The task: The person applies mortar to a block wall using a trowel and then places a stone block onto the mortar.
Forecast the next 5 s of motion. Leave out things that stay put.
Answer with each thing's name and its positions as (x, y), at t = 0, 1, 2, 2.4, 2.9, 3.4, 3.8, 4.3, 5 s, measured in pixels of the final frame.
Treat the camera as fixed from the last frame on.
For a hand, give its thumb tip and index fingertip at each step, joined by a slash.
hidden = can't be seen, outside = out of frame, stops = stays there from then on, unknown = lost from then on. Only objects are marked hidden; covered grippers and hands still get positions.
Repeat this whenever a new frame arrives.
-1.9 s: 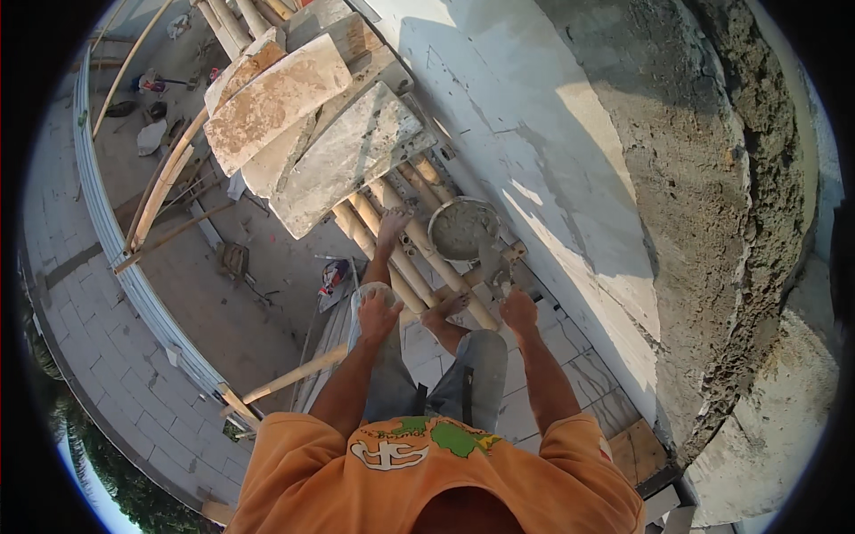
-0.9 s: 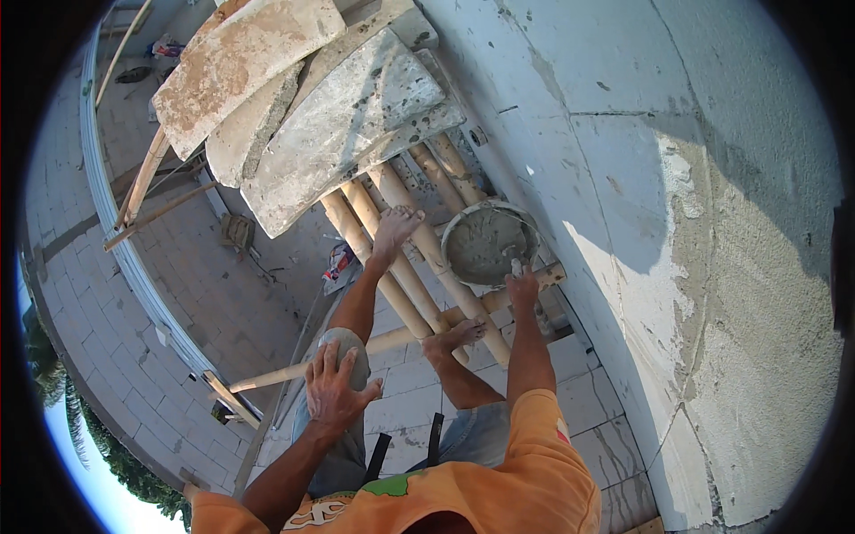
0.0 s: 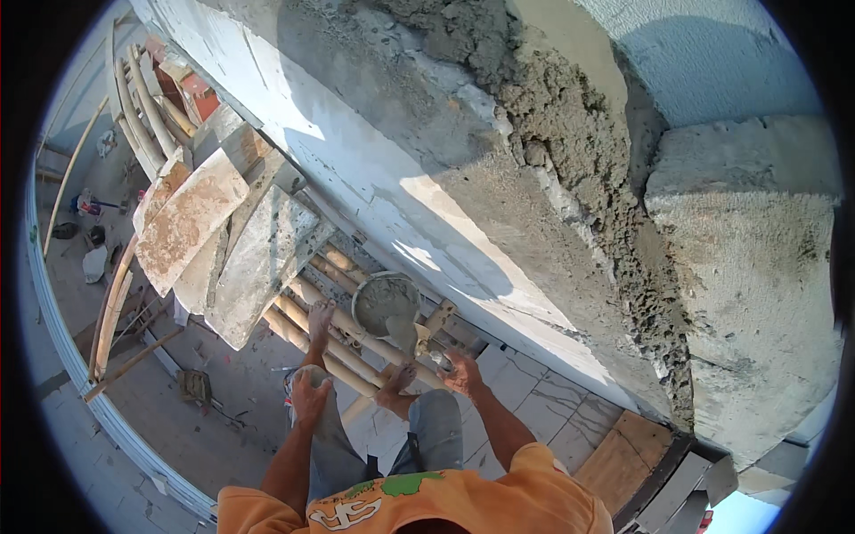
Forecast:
pointed trowel with wooden handle: (418, 344) (734, 344) (813, 377) hidden (810, 311) (745, 478) (724, 279) (741, 275) (754, 418)
left hand: (330, 381)/(312, 367) (286, 369)/(269, 353) (289, 349)/(274, 334) (294, 345)/(281, 329) (287, 340)/(272, 325) (293, 334)/(280, 318) (282, 324)/(271, 308) (268, 330)/(256, 316) (291, 331)/(282, 314)
right hand: (440, 372)/(448, 353) (688, 477)/(668, 424) unknown

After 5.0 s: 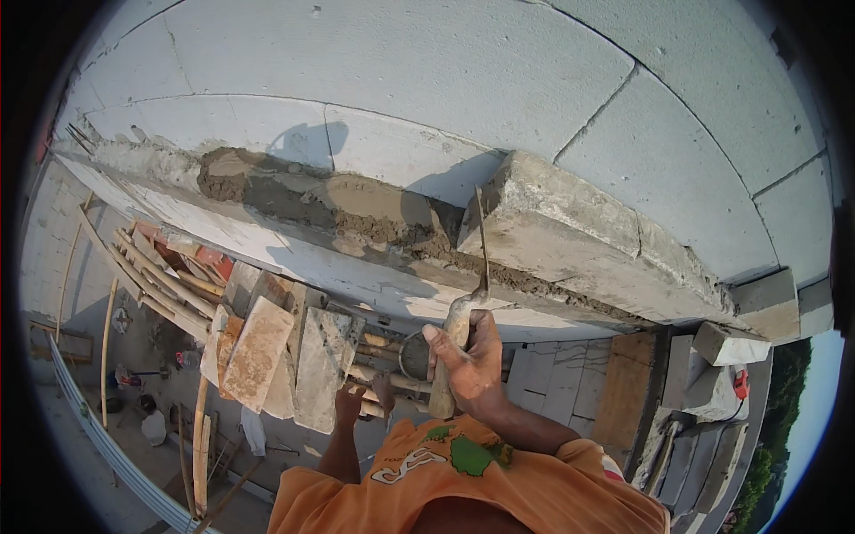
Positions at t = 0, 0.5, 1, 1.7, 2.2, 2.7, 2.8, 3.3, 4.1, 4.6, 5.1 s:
pointed trowel with wooden handle: (476, 296) (520, 319) (438, 268) (437, 261) (434, 254) (458, 265) (470, 289) (466, 352) (440, 358) (427, 358) (439, 357)
left hand: (364, 388)/(353, 383) (356, 390)/(342, 385) (359, 387)/(348, 381) (342, 389)/(333, 384) (331, 381)/(322, 374) (338, 391)/(327, 388) (342, 391)/(334, 390) (395, 404)/(386, 401) (420, 425)/(400, 423) stops
right hand: (429, 330)/(451, 324) (480, 364)/(490, 351) (408, 291)/(415, 291) (409, 260)/(409, 274) (393, 251)/(392, 260) (428, 289)/(422, 279) (434, 323)/(432, 302) (459, 381)/(466, 368) (449, 367)/(453, 361) (428, 362)/(434, 365) (448, 367)/(450, 359)

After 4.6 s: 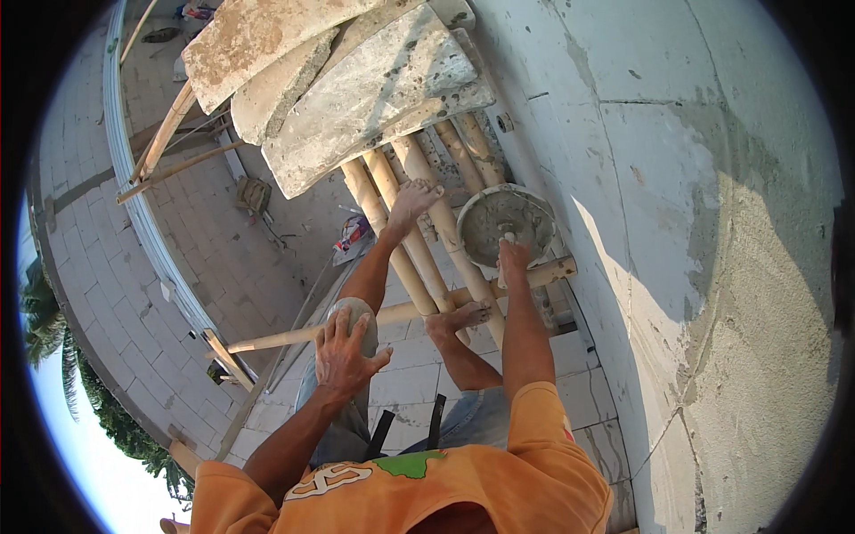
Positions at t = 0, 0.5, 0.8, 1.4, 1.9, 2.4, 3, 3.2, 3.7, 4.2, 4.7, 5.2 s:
pointed trowel with wooden handle: (508, 235) (523, 259) (525, 301) hidden hidden hidden hidden hidden hidden hidden hidden (536, 404)
left hand: (387, 354)/(365, 319) (388, 349)/(368, 312) (391, 335)/(372, 299) (359, 287)/(342, 243) (345, 263)/(334, 230) (345, 265)/(337, 223) (342, 256)/(335, 214) (337, 254)/(331, 210) (316, 271)/(311, 223) (339, 260)/(335, 219) (326, 263)/(315, 225) (315, 244)/(314, 229)
right hand: (503, 241)/(504, 250) (516, 285)/(529, 278) (520, 348)/(541, 333) unknown

